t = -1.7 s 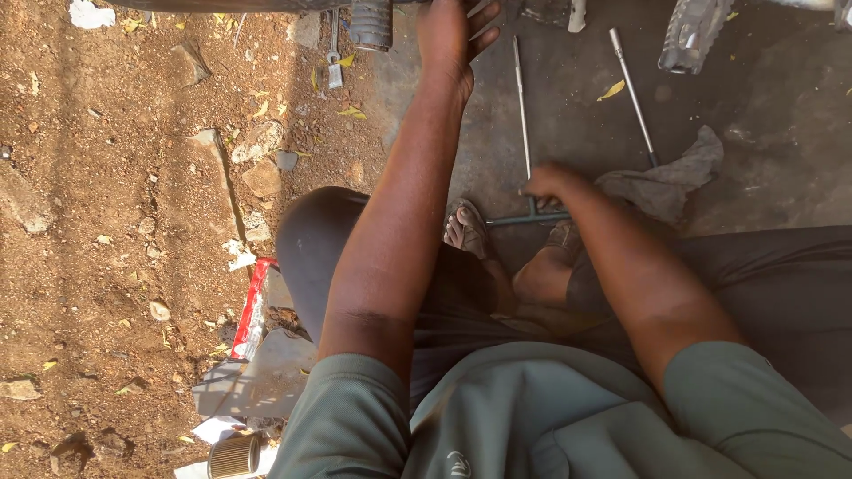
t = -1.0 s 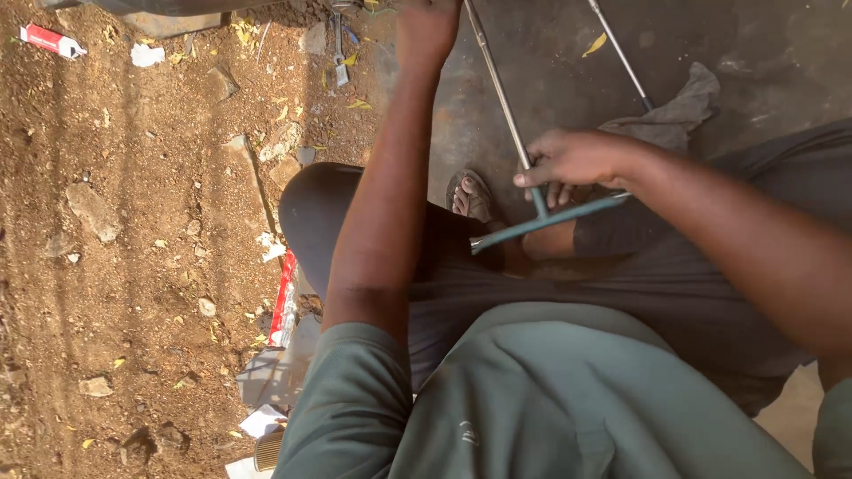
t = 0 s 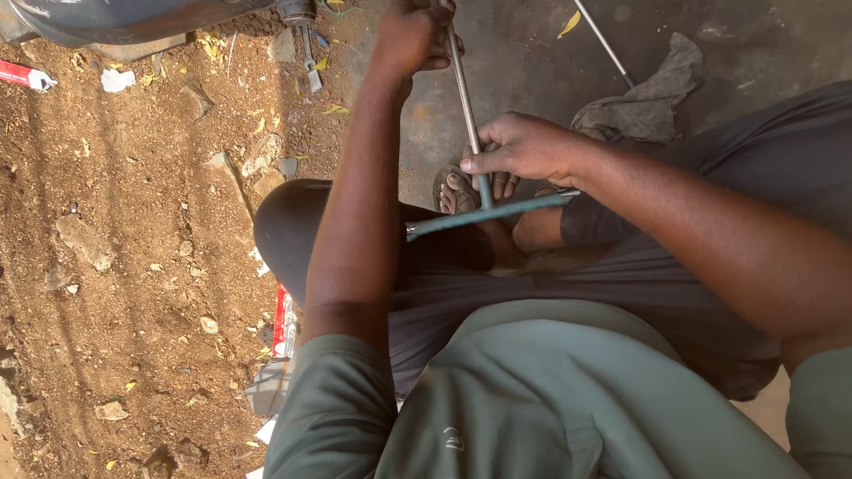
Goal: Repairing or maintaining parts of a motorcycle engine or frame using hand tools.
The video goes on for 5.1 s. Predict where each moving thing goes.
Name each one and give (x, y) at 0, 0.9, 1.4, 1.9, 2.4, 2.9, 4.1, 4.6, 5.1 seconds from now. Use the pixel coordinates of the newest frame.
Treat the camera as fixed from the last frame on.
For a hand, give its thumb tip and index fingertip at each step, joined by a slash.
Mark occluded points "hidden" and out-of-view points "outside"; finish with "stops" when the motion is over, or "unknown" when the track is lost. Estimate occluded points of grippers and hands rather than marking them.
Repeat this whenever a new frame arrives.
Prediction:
T-handle socket wrench with teal grip: (473, 133) (470, 127) (453, 128) (461, 89) (472, 67) (487, 82) (478, 108) (478, 108) (460, 107)
left hand: (447, 10)/(447, 10) (454, 16)/(460, 22) (434, 10)/(448, 28) outside outside outside outside outside outside
right hand: (465, 165)/(470, 173) (473, 145)/(457, 148) (455, 166)/(458, 171) (485, 176)/(462, 113) (483, 136)/(458, 107) (506, 188)/(461, 136) (505, 138)/(546, 49) (486, 195)/(490, 128) (477, 204)/(470, 130)

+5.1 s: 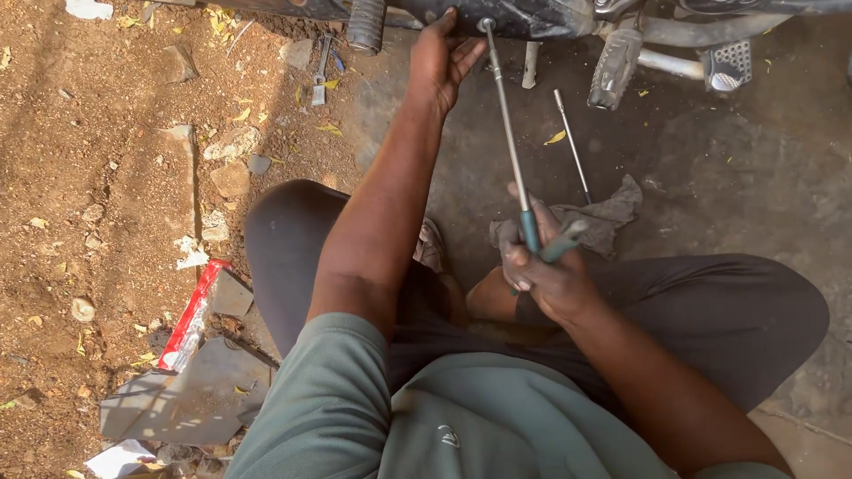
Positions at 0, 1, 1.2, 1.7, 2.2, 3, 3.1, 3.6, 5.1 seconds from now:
T-handle socket wrench with teal grip: (515, 166) (497, 178) (497, 184) (506, 172) (494, 185) (523, 168) (523, 170) (533, 185) (513, 192)
small metal screwdriver bit: (490, 39) (482, 41) (484, 38) (488, 25) (486, 37) (502, 46) (501, 46) (529, 79) (516, 94)
left hand: (449, 12)/(460, 16) (455, 10)/(469, 19) (460, 10)/(475, 19) (461, 10)/(477, 17) (459, 14)/(471, 27) (452, 32)/(465, 47) (458, 42)/(464, 50) (536, 288)/(535, 318) (535, 261)/(532, 271)
right hand: (507, 255)/(509, 187) (509, 251)/(495, 179) (505, 246)/(475, 220) (517, 219)/(498, 225) (494, 246)/(470, 214) (524, 188)/(493, 192) (528, 188)/(497, 194) (528, 190)/(508, 207) (510, 195)/(492, 200)

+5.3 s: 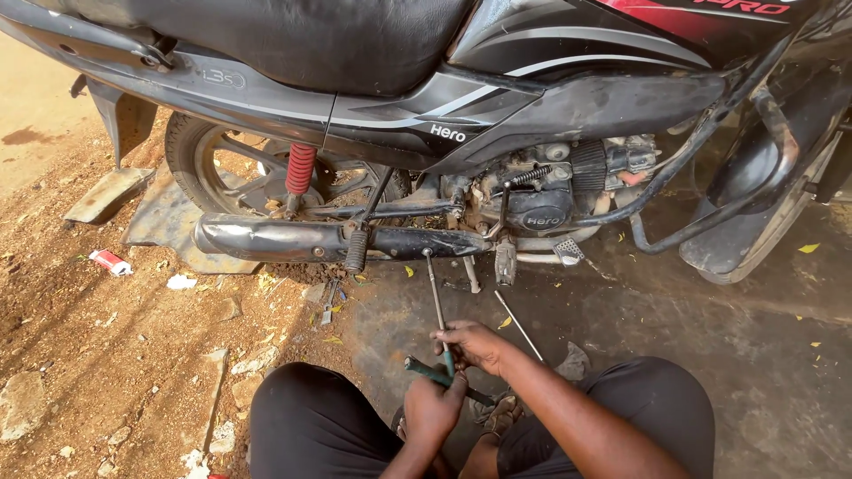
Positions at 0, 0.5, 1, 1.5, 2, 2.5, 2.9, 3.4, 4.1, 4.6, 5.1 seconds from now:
T-handle socket wrench with teal grip: (441, 323) (433, 332) (435, 329) (447, 322) (449, 323) (458, 326) (459, 323) (449, 323) (451, 312) (455, 308) (461, 306)
small metal screwdriver bit: (429, 259) (427, 260) (426, 259) (428, 254) (427, 254) (427, 251) (433, 251) (435, 246) (442, 244) (450, 238) (443, 243)
left hand: (461, 375)/(452, 390) (444, 366)/(448, 361) (462, 374)/(442, 362) (466, 383)/(452, 354) (454, 305)/(459, 319) (463, 302)/(468, 315) (453, 295)/(466, 306) (448, 294)/(462, 304) (407, 330)/(421, 307) (454, 353)/(443, 302) (464, 353)/(438, 298)
right hand: (439, 334)/(432, 338) (446, 320)/(444, 324) (449, 321)/(447, 321) (454, 366)/(461, 343) (473, 345)/(481, 328) (456, 395)/(451, 334) (460, 375)/(462, 315) (435, 370)/(448, 338) (443, 357)/(459, 332) (443, 364)/(453, 326) (464, 353)/(468, 328)

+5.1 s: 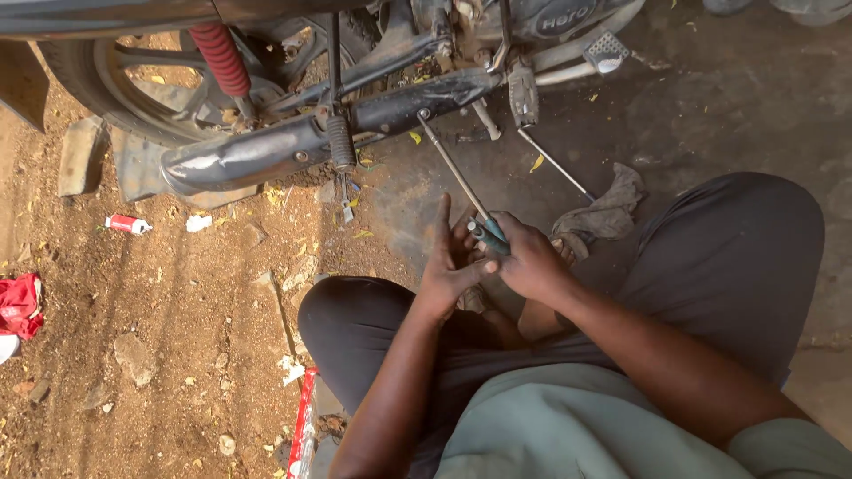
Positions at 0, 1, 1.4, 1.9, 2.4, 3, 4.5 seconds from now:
T-handle socket wrench with teal grip: (471, 197) (529, 199) (539, 207) (534, 217) (539, 210) (540, 208) (622, 83)
small metal screwdriver bit: (425, 124) (401, 190) (488, 240) hidden hidden hidden (493, 253)
left hand: (489, 253)/(441, 196) (406, 199)/(414, 193) (487, 239)/(484, 231) (472, 255)/(471, 256) (478, 243)/(472, 257) (499, 249)/(488, 247) (501, 237)/(486, 218)
right hand: (488, 250)/(485, 220) (550, 218)/(546, 204) (563, 213)/(561, 198) (558, 217)/(554, 199) (560, 210)/(555, 193) (556, 208)/(552, 193) (643, 117)/(633, 103)

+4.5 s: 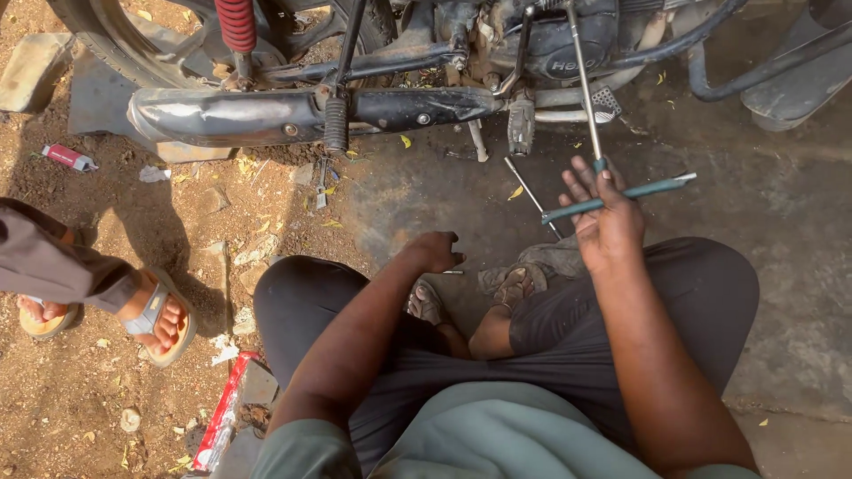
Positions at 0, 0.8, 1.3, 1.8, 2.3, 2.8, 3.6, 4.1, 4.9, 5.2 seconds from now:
T-handle socket wrench with teal grip: (595, 140) (586, 132) (585, 117) (586, 108) (600, 102) (597, 109) (599, 125) (592, 125) stops
left hand: (462, 259)/(453, 238) (687, 204)/(656, 172) (695, 189)/(673, 179) (693, 170)/(678, 168) (552, 150)/(559, 164) (583, 161)/(583, 170) (598, 148)/(601, 154) (600, 138)/(598, 150) (595, 127)/(604, 137) (591, 125)/(603, 136)
right hand: (608, 174)/(602, 159) (594, 168)/(566, 164) (595, 163)/(574, 161) (598, 170)/(598, 155) (611, 172)/(628, 152) (585, 179)/(620, 141) (632, 181)/(683, 141) (607, 208)/(613, 204) (569, 226)/(604, 178) (560, 236)/(579, 198)

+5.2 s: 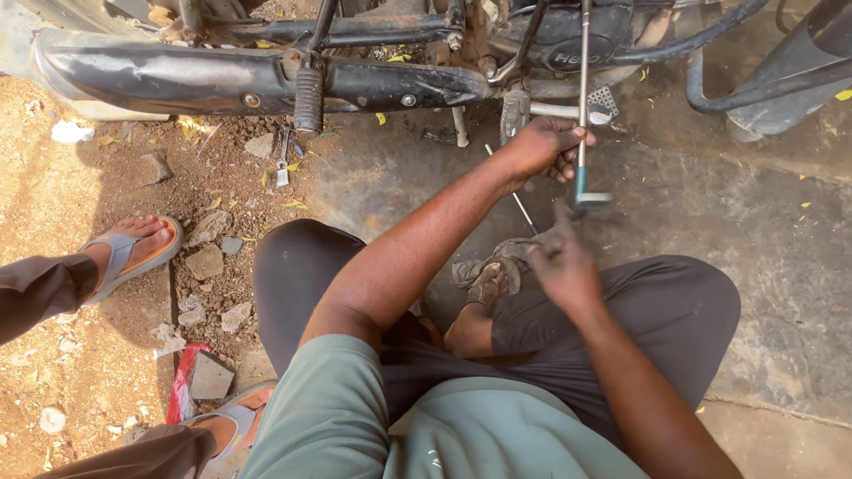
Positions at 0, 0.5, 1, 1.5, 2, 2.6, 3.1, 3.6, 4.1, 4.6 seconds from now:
T-handle socket wrench with teal grip: (583, 133) (580, 132) (585, 131) (577, 132) (579, 141) (577, 140) (581, 132) (555, 143) (447, 152) (450, 152)
left hand: (582, 131)/(592, 143) (579, 127)/(590, 142) (580, 125)/(594, 141) (589, 133)/(582, 143) (587, 130)/(580, 141) (587, 120)/(589, 135) (592, 107)/(595, 124) (565, 122)/(559, 145) (462, 152)/(444, 177) (460, 145)/(443, 169)
right hand: (538, 247)/(562, 209) (554, 236)/(595, 195) (540, 240)/(554, 213) (530, 248)/(570, 197) (543, 239)/(572, 198) (532, 249)/(571, 200) (531, 234)/(574, 197) (617, 204)/(630, 182) (553, 35)/(574, 17) (569, 61)/(573, 62)

